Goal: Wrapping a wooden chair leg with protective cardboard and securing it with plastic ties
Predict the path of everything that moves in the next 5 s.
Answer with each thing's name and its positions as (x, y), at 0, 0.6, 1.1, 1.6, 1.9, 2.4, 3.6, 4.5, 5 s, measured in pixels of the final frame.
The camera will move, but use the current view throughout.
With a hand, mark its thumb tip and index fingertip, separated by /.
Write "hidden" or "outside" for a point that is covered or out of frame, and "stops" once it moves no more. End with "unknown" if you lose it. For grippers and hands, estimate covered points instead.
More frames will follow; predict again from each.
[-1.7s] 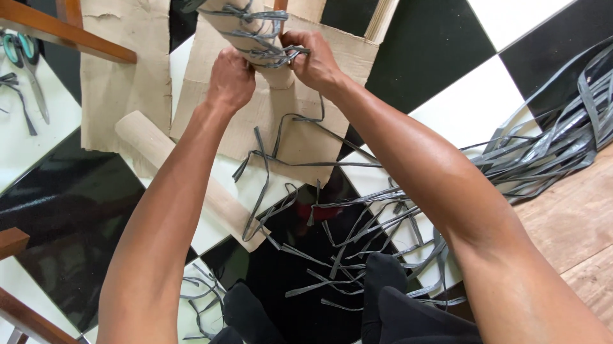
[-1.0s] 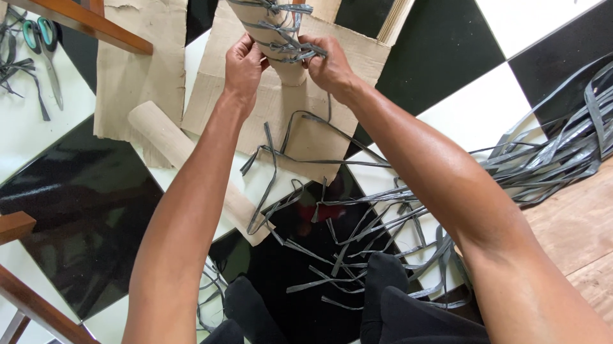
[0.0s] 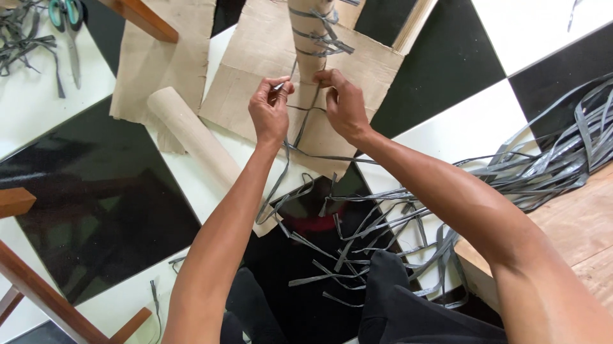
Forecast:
short grey plastic tie: (305, 78) (304, 89) (311, 81) (320, 75) (320, 75) (316, 74) (312, 67) (319, 66) (320, 69)
left hand: (290, 82)/(290, 79) (306, 106)/(308, 101) (319, 92)/(318, 94) (310, 77)/(309, 81) (319, 69)/(316, 92) (299, 75)/(299, 79) (282, 67)/(289, 70) (316, 73)/(315, 78) (315, 74)/(316, 72)
right hand: (330, 88)/(313, 77) (315, 82)/(314, 80) (316, 91)/(311, 85) (325, 83)/(326, 81) (324, 82)/(325, 83) (339, 66)/(341, 78) (330, 78)/(336, 56) (330, 61)/(326, 70) (331, 69)/(323, 75)

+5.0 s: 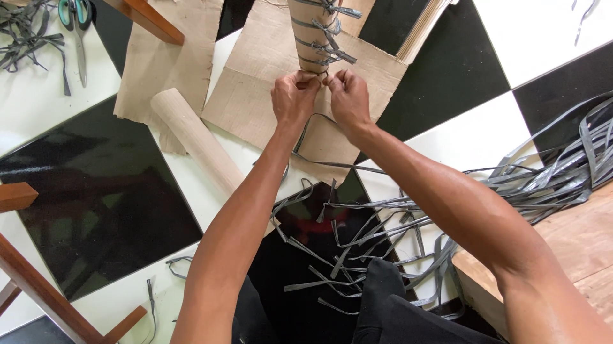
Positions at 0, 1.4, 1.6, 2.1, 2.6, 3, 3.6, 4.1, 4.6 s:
left hand: (316, 81)/(318, 80) (322, 88)/(320, 78) (320, 87)/(320, 79) (318, 85)/(321, 87) (318, 86)/(320, 89) (313, 82)/(317, 87) (322, 86)/(318, 81) (314, 89)/(313, 88) (302, 88)/(302, 83)
right hand: (332, 77)/(323, 83) (334, 80)/(334, 78) (328, 76)/(335, 74) (325, 76)/(330, 74) (324, 78)/(324, 78) (324, 90)/(322, 77) (323, 79)/(321, 82) (333, 68)/(330, 72) (341, 65)/(336, 70)

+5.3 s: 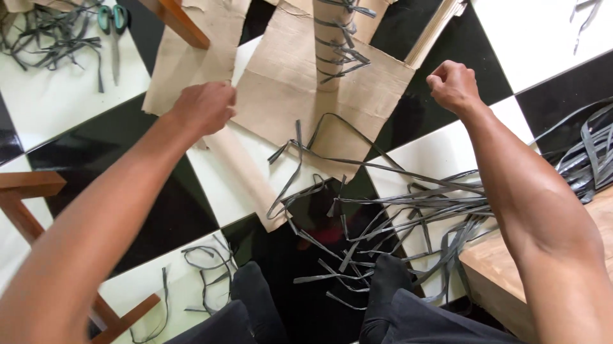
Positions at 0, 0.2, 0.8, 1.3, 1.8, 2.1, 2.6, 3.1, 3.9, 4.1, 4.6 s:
left hand: (229, 111)/(226, 107) (213, 136)/(211, 132) (195, 172)/(196, 166) (203, 171)/(203, 166) (205, 172)/(206, 167) (205, 173)/(207, 168) (208, 174)/(209, 169) (209, 173)/(211, 168) (201, 203)/(198, 196) (199, 244)/(191, 231) (216, 238)/(215, 238)
right hand: (432, 78)/(433, 83) (412, 85)/(412, 84) (400, 95)/(399, 93) (400, 95)/(397, 94) (395, 99)/(394, 97) (394, 99)/(393, 98) (393, 101)/(392, 100) (392, 102)/(391, 100) (374, 118)/(376, 118) (355, 125)/(359, 127) (308, 154)/(316, 157)

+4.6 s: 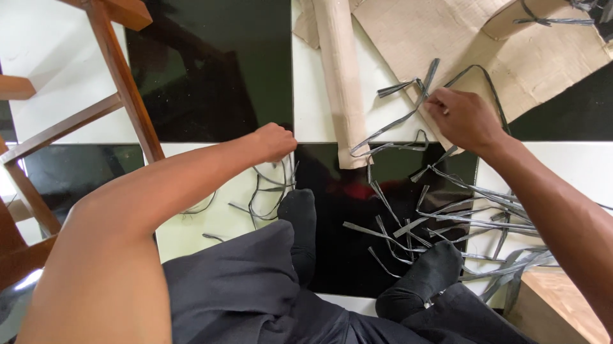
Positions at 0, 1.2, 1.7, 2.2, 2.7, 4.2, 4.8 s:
short grey plastic tie: (281, 168) (426, 66) (608, 18) outside (529, 13) (522, 45) (521, 45)
left hand: (279, 149)/(277, 149) (375, 67)/(373, 66) (443, 13)/(451, 3) outside (459, 26)/(453, 35) (480, 48)/(501, 36) (493, 52)/(485, 51)
right hand: (428, 104)/(433, 111) (432, 88)/(425, 97) (584, 48)/(585, 36) (535, 1)/outside (520, 54)/(512, 43) (493, 57)/(493, 57) (498, 58)/(503, 57)

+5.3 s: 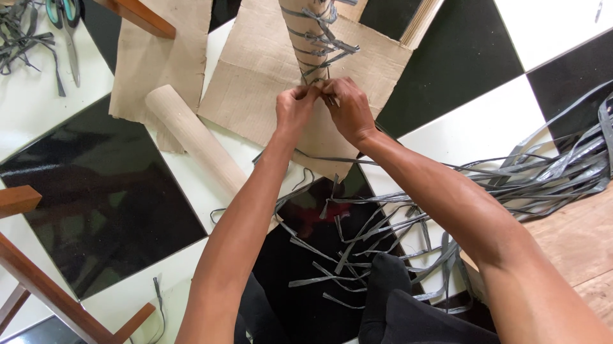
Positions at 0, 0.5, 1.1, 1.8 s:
short grey plastic tie: (317, 84) (311, 83) (313, 81) (313, 70)
left hand: (320, 85)/(318, 93) (309, 87)/(307, 95) (306, 81)/(302, 82) (279, 72)/(279, 74)
right hand: (323, 97)/(326, 95) (321, 89)/(323, 93) (329, 79)/(328, 85) (349, 58)/(349, 62)

